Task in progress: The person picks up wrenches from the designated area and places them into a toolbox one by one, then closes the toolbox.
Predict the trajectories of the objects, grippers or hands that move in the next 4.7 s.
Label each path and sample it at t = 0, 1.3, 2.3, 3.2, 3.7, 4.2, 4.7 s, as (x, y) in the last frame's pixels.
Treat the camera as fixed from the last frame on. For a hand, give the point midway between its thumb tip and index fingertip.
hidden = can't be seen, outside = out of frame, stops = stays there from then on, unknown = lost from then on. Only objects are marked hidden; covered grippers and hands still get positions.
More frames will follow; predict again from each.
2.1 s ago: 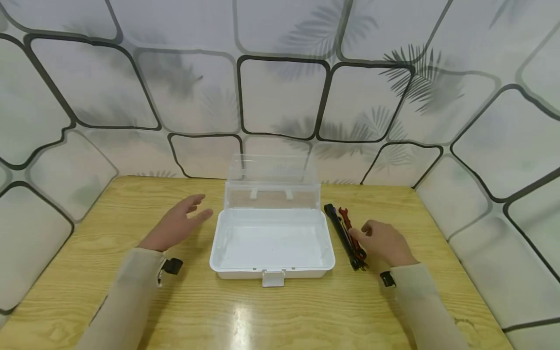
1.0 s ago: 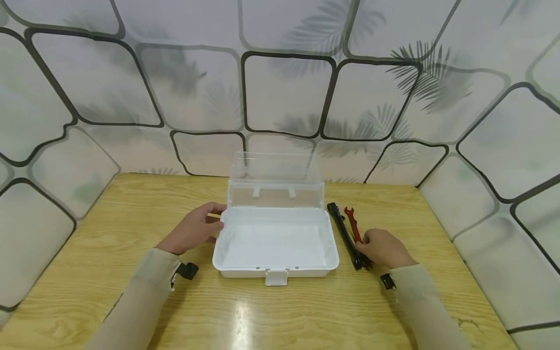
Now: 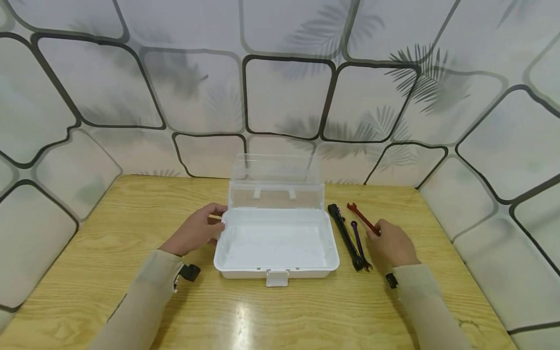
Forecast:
red wrench: (365, 220) (364, 217) (366, 212) (363, 211) stops
right hand: (370, 235) (374, 225) (376, 221) (373, 218) stops

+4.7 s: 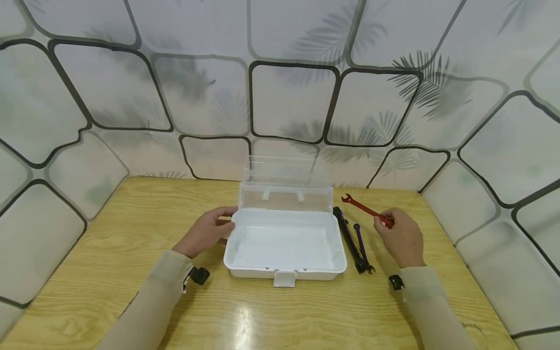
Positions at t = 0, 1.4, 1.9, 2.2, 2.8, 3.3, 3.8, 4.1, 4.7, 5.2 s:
red wrench: (367, 210) (370, 202) (352, 206) (336, 208) (305, 209) (292, 214) (288, 217) (287, 217) (287, 221) (289, 222)
right hand: (377, 218) (381, 210) (364, 214) (348, 216) (318, 215) (304, 218) (304, 219) (304, 218) (306, 220) (315, 214)

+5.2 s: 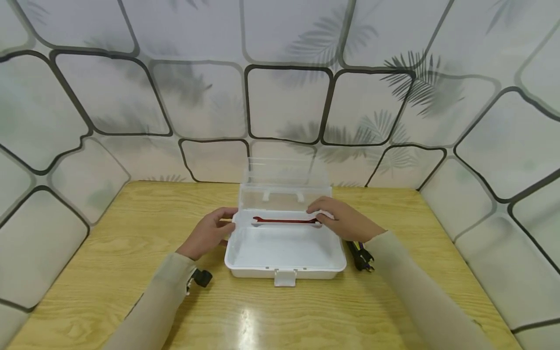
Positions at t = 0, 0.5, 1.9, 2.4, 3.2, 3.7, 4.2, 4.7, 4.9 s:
purple wrench: (361, 246) (361, 246) (360, 242) (360, 242) (368, 239) (375, 227) (373, 223) stops
right hand: (312, 214) (363, 218) (361, 251) (362, 251) (372, 248) (379, 238) (379, 232) stops

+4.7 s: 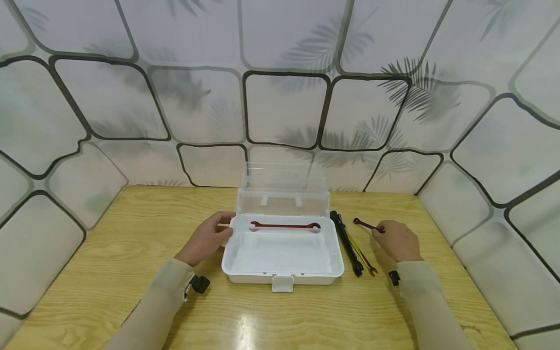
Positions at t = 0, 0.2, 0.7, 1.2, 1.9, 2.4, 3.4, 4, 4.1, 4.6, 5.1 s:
purple wrench: (370, 227) (369, 226) (370, 226) (369, 221) (368, 221) (366, 220) (361, 218) (360, 216) stops
right hand: (374, 235) (373, 235) (375, 231) (374, 226) (372, 225) (370, 225) (365, 223) stops

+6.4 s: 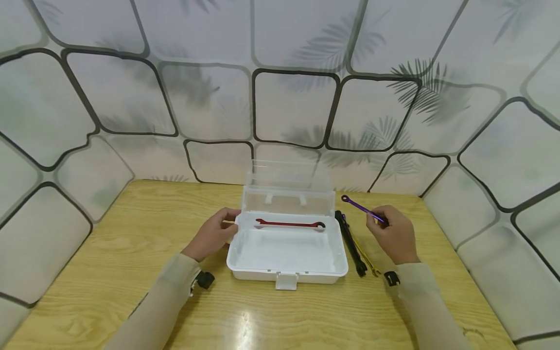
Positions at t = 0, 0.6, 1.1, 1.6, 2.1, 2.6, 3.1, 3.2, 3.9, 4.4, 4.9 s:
purple wrench: (365, 210) (360, 212) (355, 216) (353, 218) (352, 217) (350, 218) (346, 222) (346, 221) (340, 221) (321, 219) (296, 216)
right hand: (369, 216) (365, 218) (362, 222) (360, 224) (360, 223) (358, 224) (353, 227) (352, 227) (346, 227) (327, 224) (302, 218)

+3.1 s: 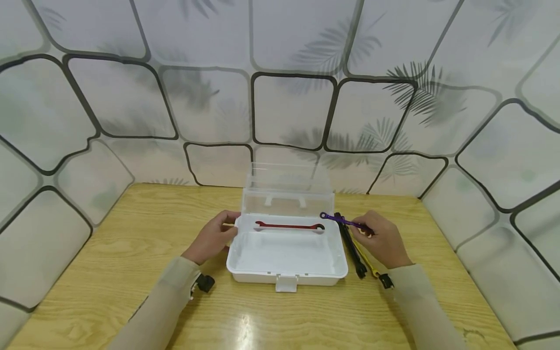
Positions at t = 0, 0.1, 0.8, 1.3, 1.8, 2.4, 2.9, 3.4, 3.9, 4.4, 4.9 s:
purple wrench: (346, 223) (345, 222) (339, 222) (321, 220) (295, 217) (286, 220) stops
right hand: (352, 228) (351, 228) (345, 228) (326, 225) (301, 219) (295, 221) (304, 217) (346, 211) (355, 238) (365, 252) (366, 255)

